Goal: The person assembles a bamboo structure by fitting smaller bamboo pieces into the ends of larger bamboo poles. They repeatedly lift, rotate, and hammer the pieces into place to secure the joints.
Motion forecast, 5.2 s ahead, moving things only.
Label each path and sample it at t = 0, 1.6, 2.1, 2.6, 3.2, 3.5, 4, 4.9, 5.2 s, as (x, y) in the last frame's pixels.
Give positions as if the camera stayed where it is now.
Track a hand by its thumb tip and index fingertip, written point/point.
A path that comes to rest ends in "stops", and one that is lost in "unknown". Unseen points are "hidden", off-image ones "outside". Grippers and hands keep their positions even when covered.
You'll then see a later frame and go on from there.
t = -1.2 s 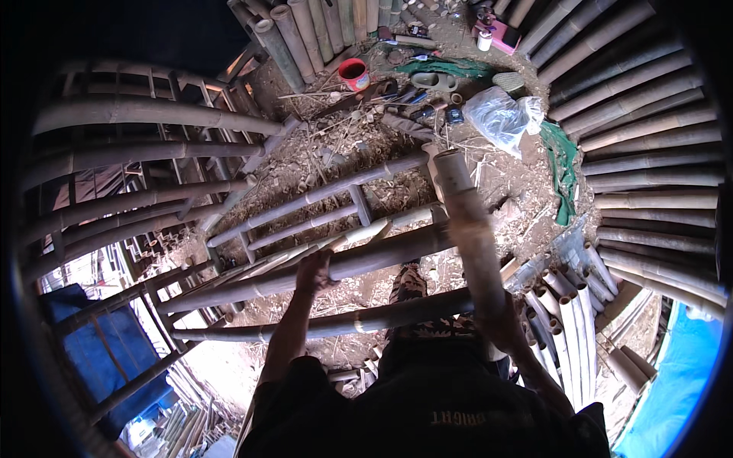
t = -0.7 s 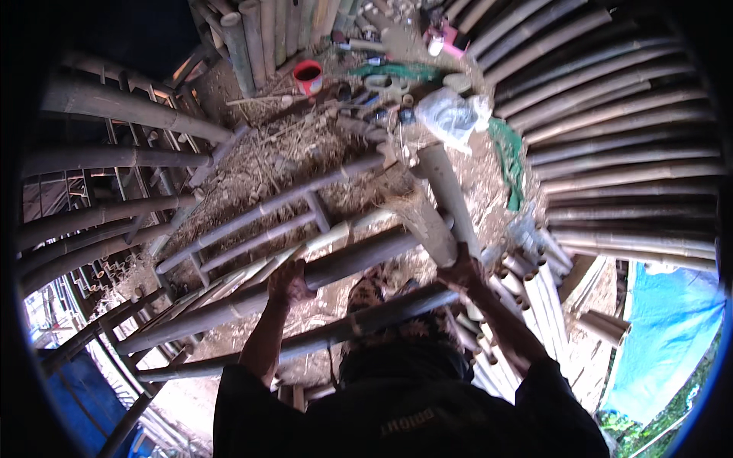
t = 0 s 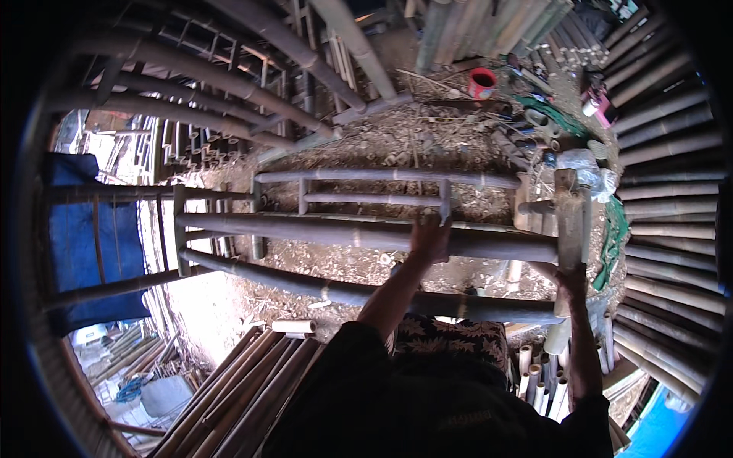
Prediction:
short bamboo mallet with frayed end: (569, 246) (368, 243) (497, 398) (606, 337) (582, 333) (591, 327) (583, 231) (579, 199) (580, 196)
long bamboo frame with dark poles and crosspieces: (366, 236) (373, 237) (415, 229) (435, 233) (435, 241) (431, 241) (481, 241) (500, 232) (502, 230)
left hand: (441, 250)/(444, 217) (292, 244)/(299, 219) (372, 289)/(380, 254) (424, 311)/(433, 288) (419, 317)/(423, 294) (460, 317)/(456, 290) (549, 288)/(531, 268) (556, 292)/(543, 280) (559, 291)/(547, 281)
right hand: (554, 271)/(573, 262) (347, 287)/(378, 283) (462, 411)/(485, 406) (588, 354)/(612, 345) (577, 356)/(587, 341) (583, 359)/(590, 340) (574, 264)/(582, 250) (568, 239)/(580, 223) (570, 236)/(582, 219)

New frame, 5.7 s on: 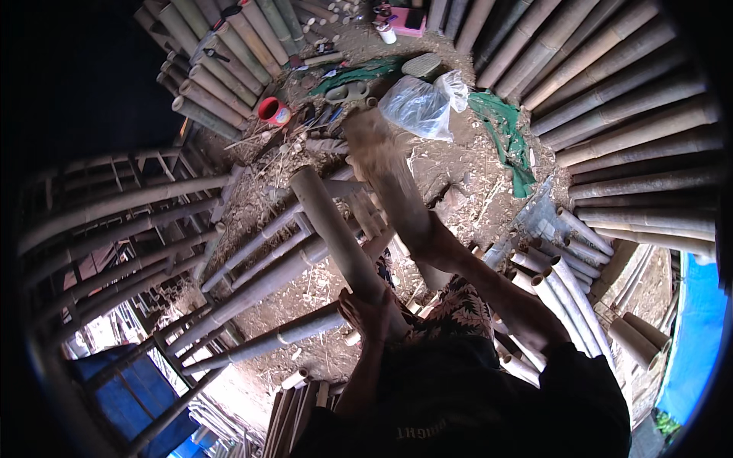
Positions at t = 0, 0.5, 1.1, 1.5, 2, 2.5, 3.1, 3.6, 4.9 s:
short bamboo mallet with frayed end: (395, 192) (323, 308) (350, 282) (336, 165) (293, 177) (343, 254) (361, 262) (452, 209) (208, 282)
long bamboo frame with dark poles and crosspieces: (263, 284) (264, 294) (263, 293) (257, 291) (256, 288) (253, 294) (255, 292) (239, 299) (190, 340)
left hand: (386, 292)/(343, 287) (385, 300)/(351, 298) (387, 283)/(354, 289) (373, 260)/(351, 269) (377, 267)/(351, 273) (389, 284)/(355, 281) (398, 269)/(358, 272) (398, 267)/(362, 262) (195, 364)/(192, 367)
right hand: (405, 253)/(413, 212) (378, 301)/(360, 268) (407, 280)/(395, 252) (386, 189)/(377, 152) (351, 190)/(339, 156) (396, 281)/(385, 241) (411, 272)/(407, 246) (459, 250)/(461, 238) (218, 302)/(218, 285)

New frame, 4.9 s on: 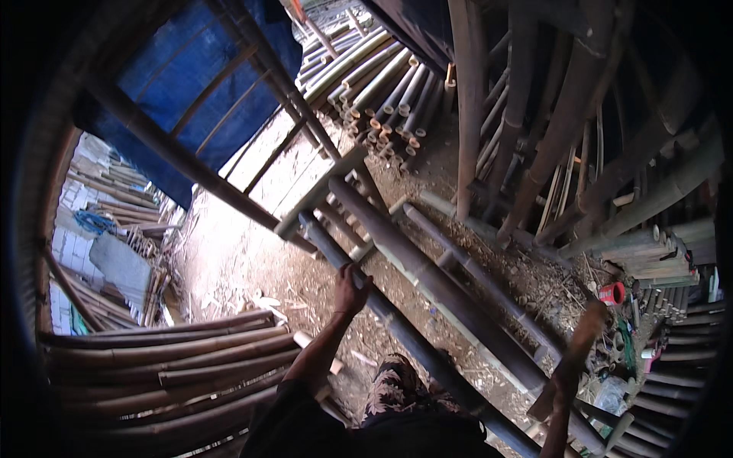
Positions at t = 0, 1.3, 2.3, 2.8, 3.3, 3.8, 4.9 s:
short bamboo mallet with frayed end: (573, 357) (354, 142) (332, 125) (358, 132) (355, 131) (325, 139) (341, 126)
long bamboo frame with dark poles and crosspieces: (429, 278) (397, 239) (372, 225) (374, 224) (376, 225) stops
left hand: (371, 279)/(354, 265) (357, 184)/(358, 174) (340, 200)/(337, 200) (342, 200)/(339, 200) (344, 200)/(340, 197) (312, 227)/(318, 224) (337, 214)/(326, 208)
right hand: (557, 377)/(568, 368) (362, 171)/(376, 145) (341, 122)/(341, 121) (357, 129)/(353, 125) (354, 128)/(353, 128) (332, 140)/(328, 132) (348, 125)/(345, 117)

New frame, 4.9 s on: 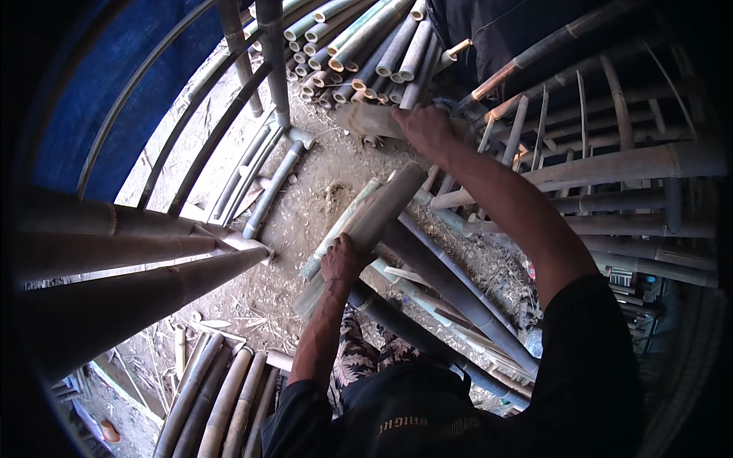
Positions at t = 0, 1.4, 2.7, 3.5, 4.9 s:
short bamboo mallet with frayed end: (395, 123) (366, 180) (452, 186) outside (553, 424)
long bamboo frame with dark poles and crosspieces: (456, 295) (462, 294) (464, 297) (509, 349) (531, 356)
left hand: (375, 258)/(345, 241) (377, 257)/(352, 244) (381, 240)/(356, 227) (470, 331)/(489, 319) (502, 401)/(502, 386)
right hand: (413, 128)/(402, 108) (387, 180)/(369, 157) (451, 207)/(445, 174) (373, 448)/(369, 452) (491, 425)/(488, 425)

